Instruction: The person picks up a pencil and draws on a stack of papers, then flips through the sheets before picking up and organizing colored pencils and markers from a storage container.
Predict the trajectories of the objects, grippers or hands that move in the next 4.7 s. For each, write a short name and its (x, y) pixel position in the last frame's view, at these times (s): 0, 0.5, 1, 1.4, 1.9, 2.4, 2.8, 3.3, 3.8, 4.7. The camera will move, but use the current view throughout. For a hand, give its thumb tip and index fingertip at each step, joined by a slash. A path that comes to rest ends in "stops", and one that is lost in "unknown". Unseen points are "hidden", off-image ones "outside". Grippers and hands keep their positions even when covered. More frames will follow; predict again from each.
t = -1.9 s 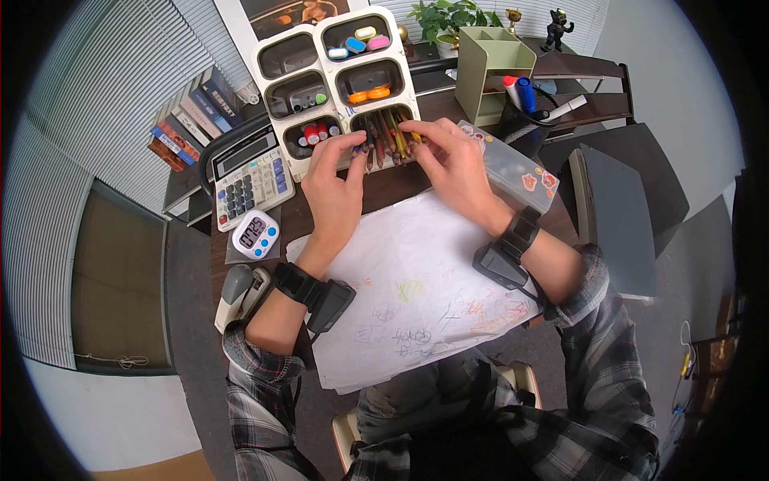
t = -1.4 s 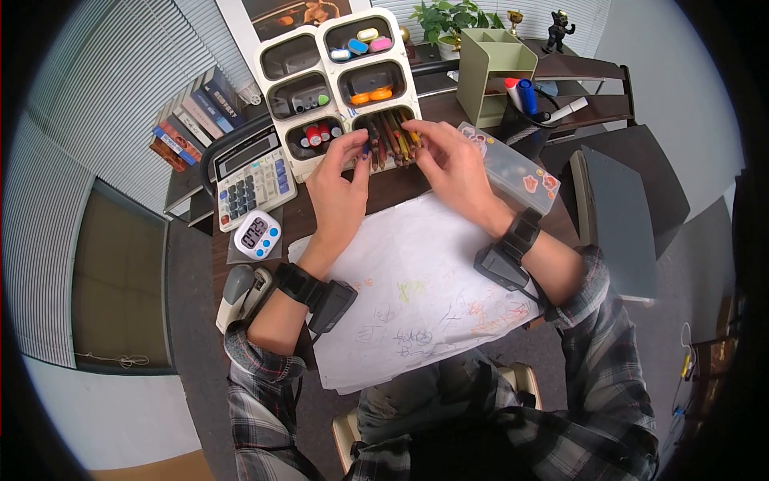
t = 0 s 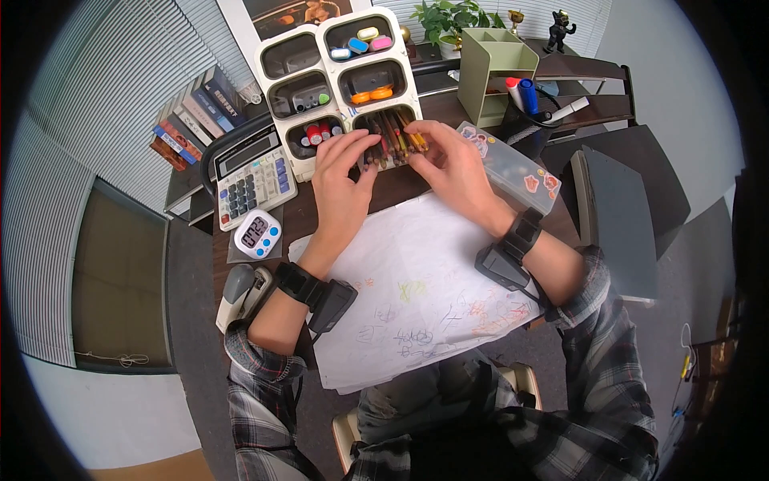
right hand: (414, 158)/(412, 132) (405, 163)/(405, 135) (406, 161)/(406, 135) (407, 156)/(406, 133) (409, 161)/(404, 134) (406, 167)/(403, 139) stops

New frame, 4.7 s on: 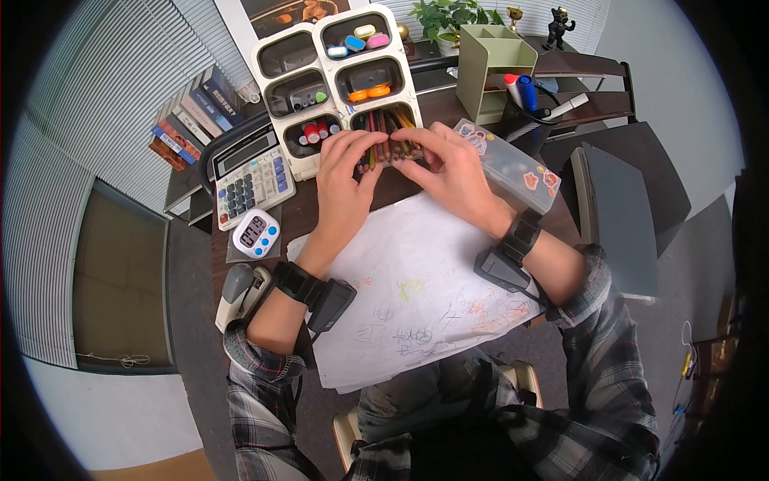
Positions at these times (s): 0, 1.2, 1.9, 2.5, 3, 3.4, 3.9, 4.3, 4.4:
left hand: (378, 163)/(380, 138) (376, 162)/(377, 136) (373, 156)/(372, 134) (371, 158)/(379, 134) (371, 160)/(374, 129) (350, 156)/(357, 130) (324, 147)/(315, 125) stops

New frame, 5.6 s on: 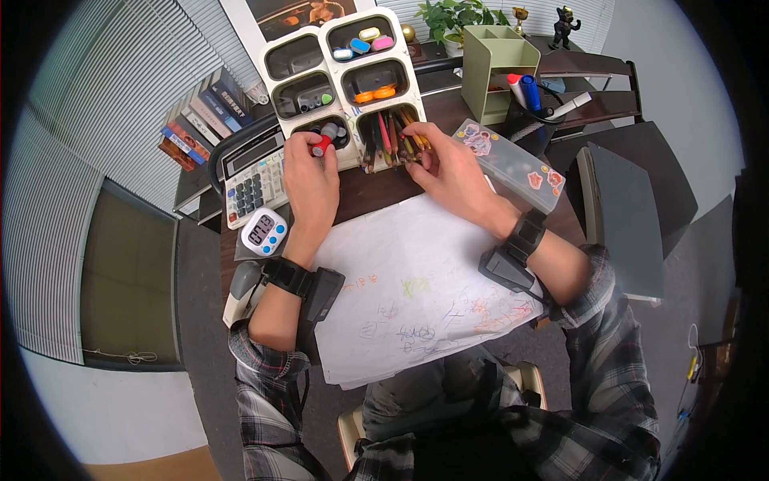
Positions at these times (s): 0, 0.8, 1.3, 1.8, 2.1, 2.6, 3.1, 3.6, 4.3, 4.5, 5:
left hand: (328, 149)/(317, 141) (329, 145)/(322, 129) (326, 147)/(319, 140) (328, 146)/(328, 139) (328, 145)/(326, 137) (363, 159)/(363, 135) (363, 163)/(368, 143) stops

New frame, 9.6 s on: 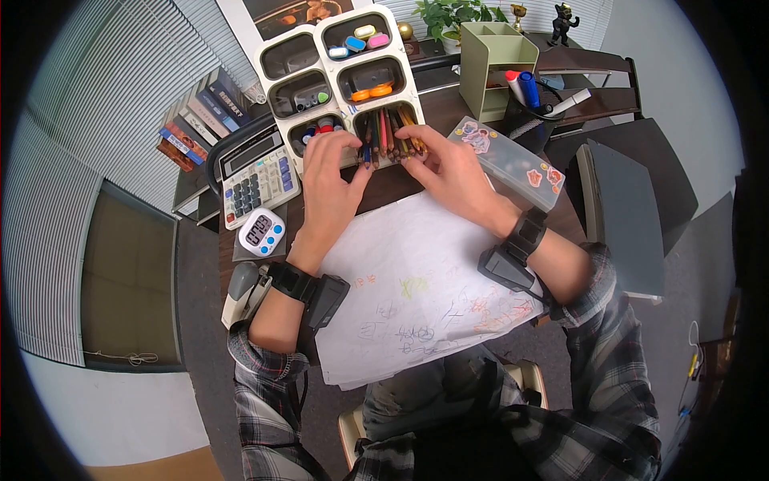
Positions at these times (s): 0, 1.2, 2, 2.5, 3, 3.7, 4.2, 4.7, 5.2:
left hand: (361, 162)/(355, 145) (372, 163)/(352, 153) (372, 158)/(360, 145) (373, 162)/(364, 143) (374, 163)/(357, 151) (385, 170)/(377, 161) (388, 173)/(380, 154) (384, 170)/(377, 146) (380, 168)/(376, 131)
right hand: (409, 164)/(404, 137) (409, 165)/(405, 138) (410, 165)/(405, 139) (407, 164)/(408, 134) (402, 166)/(411, 134) (403, 166)/(411, 131) (417, 159)/(419, 126) (417, 157)/(426, 148) (414, 157)/(427, 153)

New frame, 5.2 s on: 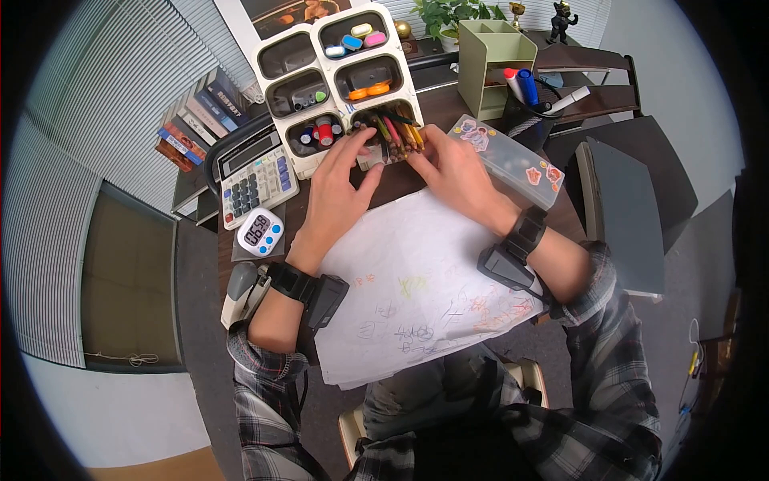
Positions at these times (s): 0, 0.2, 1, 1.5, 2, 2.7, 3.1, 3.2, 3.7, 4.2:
left hand: (378, 167)/(374, 130) (377, 167)/(373, 130) (375, 165)/(370, 134) (371, 161)/(366, 137) (372, 163)/(365, 144) (370, 158)/(363, 141) (369, 158)/(365, 134) (369, 159)/(365, 133) (370, 160)/(361, 140) (369, 161)/(357, 145)

